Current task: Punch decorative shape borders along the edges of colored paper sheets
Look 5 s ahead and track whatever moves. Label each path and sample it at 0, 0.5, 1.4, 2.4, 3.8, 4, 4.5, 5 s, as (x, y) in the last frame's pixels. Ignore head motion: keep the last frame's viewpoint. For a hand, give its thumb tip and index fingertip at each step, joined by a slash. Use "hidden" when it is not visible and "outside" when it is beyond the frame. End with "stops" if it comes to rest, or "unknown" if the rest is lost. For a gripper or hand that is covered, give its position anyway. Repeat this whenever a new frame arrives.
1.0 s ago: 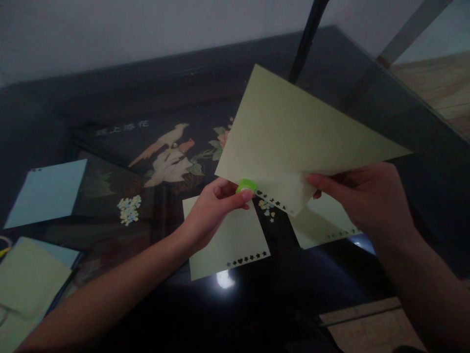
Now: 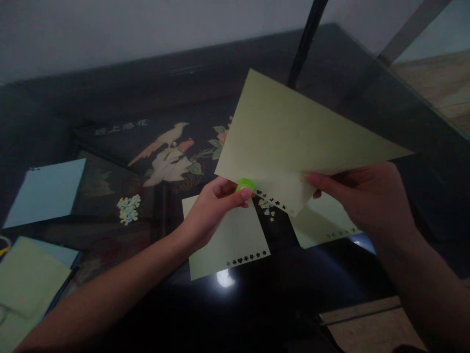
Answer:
light green paper sheet with punched border: (289, 139) (288, 140) (288, 139) (288, 140) (343, 183) (344, 183) (352, 175) (371, 162)
green craft punch: (246, 187) (246, 187) (246, 186) (245, 188) (273, 212) stops
left hand: (254, 190)/(244, 191) (254, 189)/(244, 192) (254, 191)/(244, 192) (254, 192)/(241, 193) (289, 220)/(276, 211) (288, 223)/(272, 213) (286, 227)/(272, 216) (285, 233)/(280, 201)
right hand: (304, 179)/(314, 193) (304, 179)/(311, 190) (303, 180)/(310, 189) (304, 181)/(311, 191) (333, 217)/(336, 218) (331, 216)/(335, 219) (334, 213)/(337, 221) (347, 206)/(350, 212)

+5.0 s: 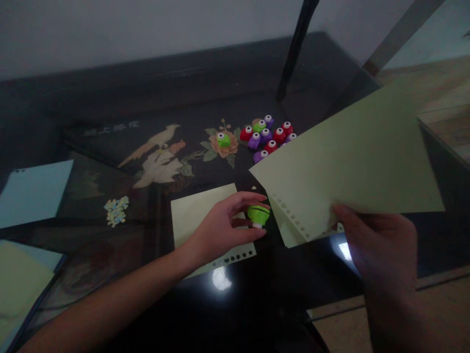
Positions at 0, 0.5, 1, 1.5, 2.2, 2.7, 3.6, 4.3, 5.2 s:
light green paper sheet with punched border: (350, 165) (359, 167) (417, 159) (379, 172) (325, 192) (324, 190) (310, 203) (302, 207) (302, 207)
green craft punch: (258, 215) (255, 211) (245, 174) (246, 148) hidden hidden (255, 148) stops
left hand: (268, 233)/(265, 202) (264, 225)/(263, 205) (247, 175)/(247, 166) (253, 150)/(251, 148) (272, 149)/(274, 140) (267, 161)/(272, 154) (265, 181)/(269, 176) (266, 179)/(271, 178) (188, 210)/(186, 195)
right hand: (328, 207)/(331, 212) (348, 200)/(352, 199) (392, 192)/(400, 192) (368, 197)/(370, 198) (341, 196)/(335, 185) (343, 178)/(344, 159) (327, 192)/(327, 178) (328, 193)/(322, 184) (244, 195)/(237, 183)

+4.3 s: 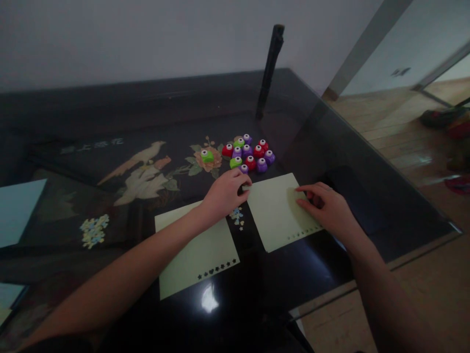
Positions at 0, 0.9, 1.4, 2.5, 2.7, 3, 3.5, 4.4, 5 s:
light green paper sheet with punched border: (196, 245) (196, 245) (200, 238) (196, 220) (200, 220) (198, 218) (176, 191) (190, 187) (191, 188)
green craft punch: (207, 156) (207, 156) (207, 156) (207, 156) (207, 156) (207, 156) (218, 169) (247, 205) (237, 216)
left hand: (246, 190)/(251, 188) (172, 224)/(170, 209) (173, 231)/(174, 212) (170, 222)/(182, 218) (182, 235)/(186, 239) (186, 245)/(188, 249) (188, 222)/(191, 221) (205, 219)/(209, 225) (205, 226)/(206, 248)
right hand: (300, 199)/(295, 192) (226, 205)/(220, 195) (217, 212)/(209, 198) (207, 183)/(218, 179) (207, 184)/(217, 179) (200, 175)/(210, 173) (208, 154)/(206, 151) (238, 220)/(238, 204) (234, 221)/(231, 212)

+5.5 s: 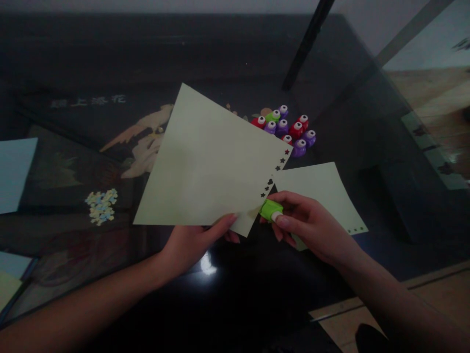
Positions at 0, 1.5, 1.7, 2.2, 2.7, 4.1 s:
left hand: (234, 217)/(234, 240) (241, 222)/(235, 248) (241, 223)/(233, 250) stops
right hand: (268, 219)/(262, 206) (258, 223)/(260, 208) (258, 222)/(260, 208) (258, 221)/(261, 209) (258, 219)/(261, 208) (261, 223)/(263, 209)

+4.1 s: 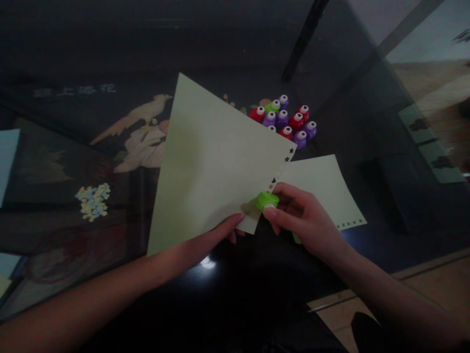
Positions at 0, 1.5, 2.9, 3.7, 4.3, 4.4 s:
left hand: (242, 214)/(229, 242) (245, 212)/(230, 243) (244, 213)/(229, 243) (246, 220)/(236, 243) (242, 226)/(231, 246) (241, 223)/(231, 247)

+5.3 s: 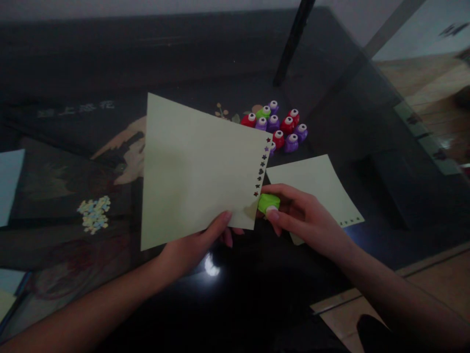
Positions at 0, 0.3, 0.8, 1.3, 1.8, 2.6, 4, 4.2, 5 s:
light green paper sheet with punched border: (203, 174) (202, 171) (196, 169) (204, 172) (205, 172) (236, 214) (314, 196) stops
green craft punch: (269, 205) (272, 210) (280, 203) (279, 189) (308, 151) hidden (306, 144) stops
left hand: (230, 214)/(234, 242) (230, 211)/(233, 241) (224, 205)/(221, 242) (226, 208)/(221, 242) (226, 205)/(225, 225) (235, 249)/(228, 240) (279, 175)/(282, 166) (277, 175)/(280, 167) (280, 185)/(280, 165)
right hand: (262, 214)/(258, 195) (266, 220)/(254, 193) (275, 210)/(272, 195) (282, 189)/(270, 180) (303, 158)/(304, 149) unknown

